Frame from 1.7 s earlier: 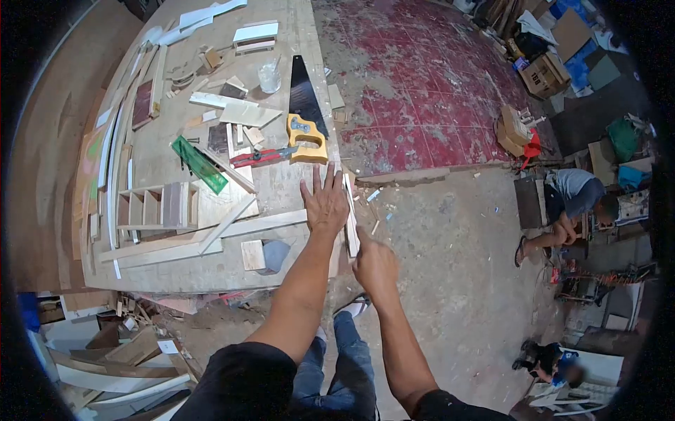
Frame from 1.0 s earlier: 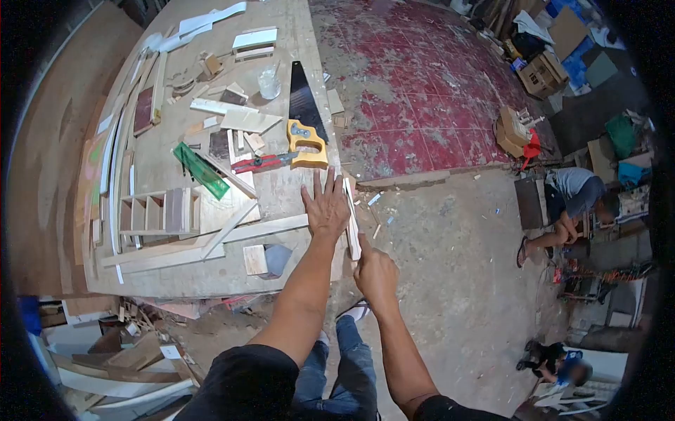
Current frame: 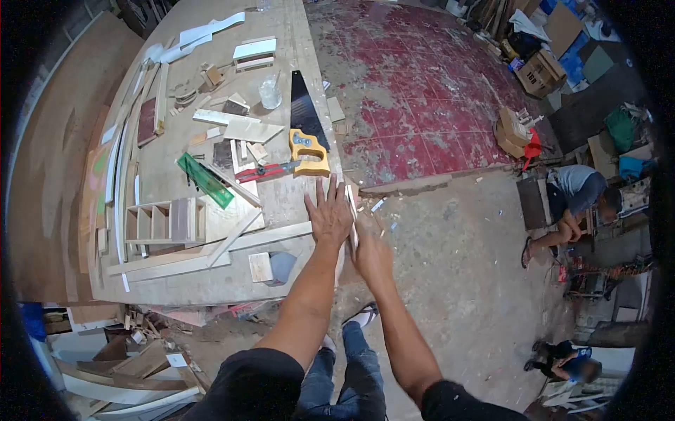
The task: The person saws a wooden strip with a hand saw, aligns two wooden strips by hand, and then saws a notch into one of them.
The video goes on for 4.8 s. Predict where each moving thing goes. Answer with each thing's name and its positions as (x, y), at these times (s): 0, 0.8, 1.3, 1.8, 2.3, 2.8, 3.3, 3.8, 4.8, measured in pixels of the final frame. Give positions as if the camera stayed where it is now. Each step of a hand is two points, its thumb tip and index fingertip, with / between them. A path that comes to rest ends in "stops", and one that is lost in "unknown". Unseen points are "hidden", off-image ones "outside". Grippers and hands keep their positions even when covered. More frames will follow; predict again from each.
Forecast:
long thin dark metal file: (354, 219) (358, 227) (354, 213) (355, 216) (352, 204) (359, 211) (383, 205) (429, 285) (409, 268)
short pale wooden strip: (350, 223) (353, 225) (351, 222) (352, 222) (350, 221) (350, 225) (365, 201) hidden hidden
left hand: (345, 202)/(340, 183) (344, 202)/(340, 183) (342, 200)/(339, 182) (342, 202)/(338, 183) (343, 200)/(339, 182) (346, 202)/(340, 183) (344, 201)/(338, 182) (350, 204)/(345, 189) (349, 251)/(345, 247)
right hand: (356, 239)/(357, 225) (363, 262)/(365, 248) (358, 238)/(359, 220) (356, 237)/(359, 221) (354, 216)/(359, 213) (355, 222)/(360, 218) (397, 243)/(397, 229) (429, 321)/(430, 317) (419, 288)/(421, 288)

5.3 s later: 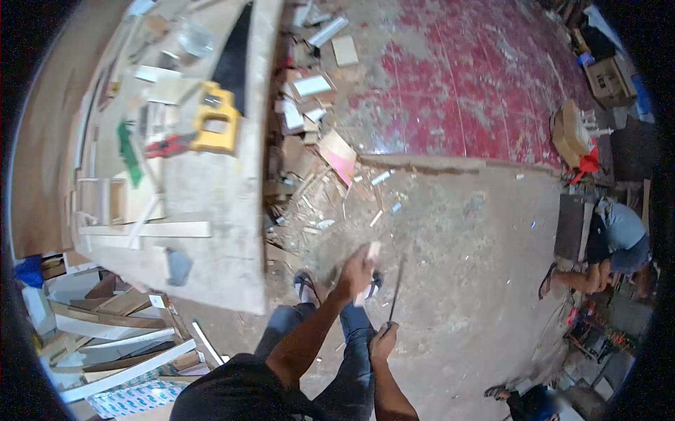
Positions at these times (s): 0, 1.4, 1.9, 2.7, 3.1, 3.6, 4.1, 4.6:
long thin dark metal file: (397, 293) (247, 252) (224, 268) (206, 269) (206, 271) (224, 246) (222, 246) (240, 236)
short pale wooden strip: (367, 274) (247, 277) (240, 270) (245, 265) (244, 268) (242, 266) (250, 259) (244, 257)
left hand: (368, 257)/(365, 242) (246, 251)/(236, 215) (241, 240)/(234, 204) (239, 239)/(234, 200) (238, 239)/(233, 201) (242, 240)/(233, 198) (248, 237)/(245, 198) (243, 234)/(237, 196)
right hand: (385, 322)/(387, 320) (253, 318)/(266, 297) (239, 333)/(248, 309) (222, 333)/(226, 304) (211, 309)/(220, 292) (227, 276)/(233, 259) (221, 276)/(229, 261) (233, 262)/(246, 238)

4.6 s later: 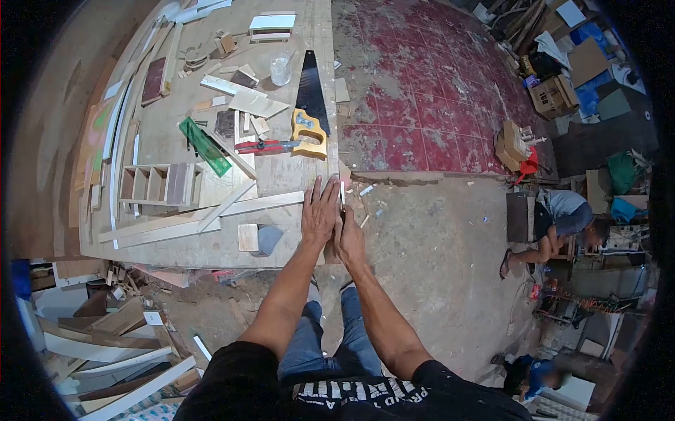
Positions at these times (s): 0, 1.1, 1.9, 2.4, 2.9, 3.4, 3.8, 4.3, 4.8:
long thin dark metal file: (343, 202) (344, 219) (344, 216) (342, 199) (342, 201) (344, 213) (344, 211) (342, 193) (342, 210)
right hand: (338, 218)/(344, 204) (342, 248)/(347, 231) (340, 248)/(347, 228) (339, 235)/(346, 210) (339, 234)/(346, 211) (340, 247)/(346, 230) (340, 242)/(346, 226) (338, 220)/(342, 205) (339, 237)/(346, 217)

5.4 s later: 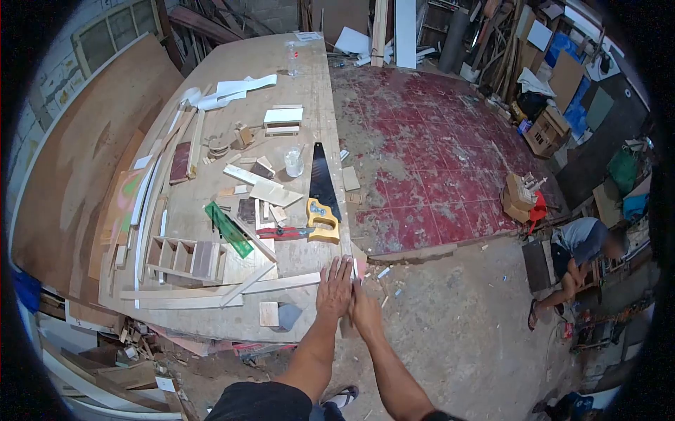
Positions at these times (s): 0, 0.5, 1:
long thin dark metal file: (354, 277) (354, 272) (357, 293)
right hand: (352, 302)/(358, 286) (350, 295)/(355, 278) (356, 319)/(361, 301)

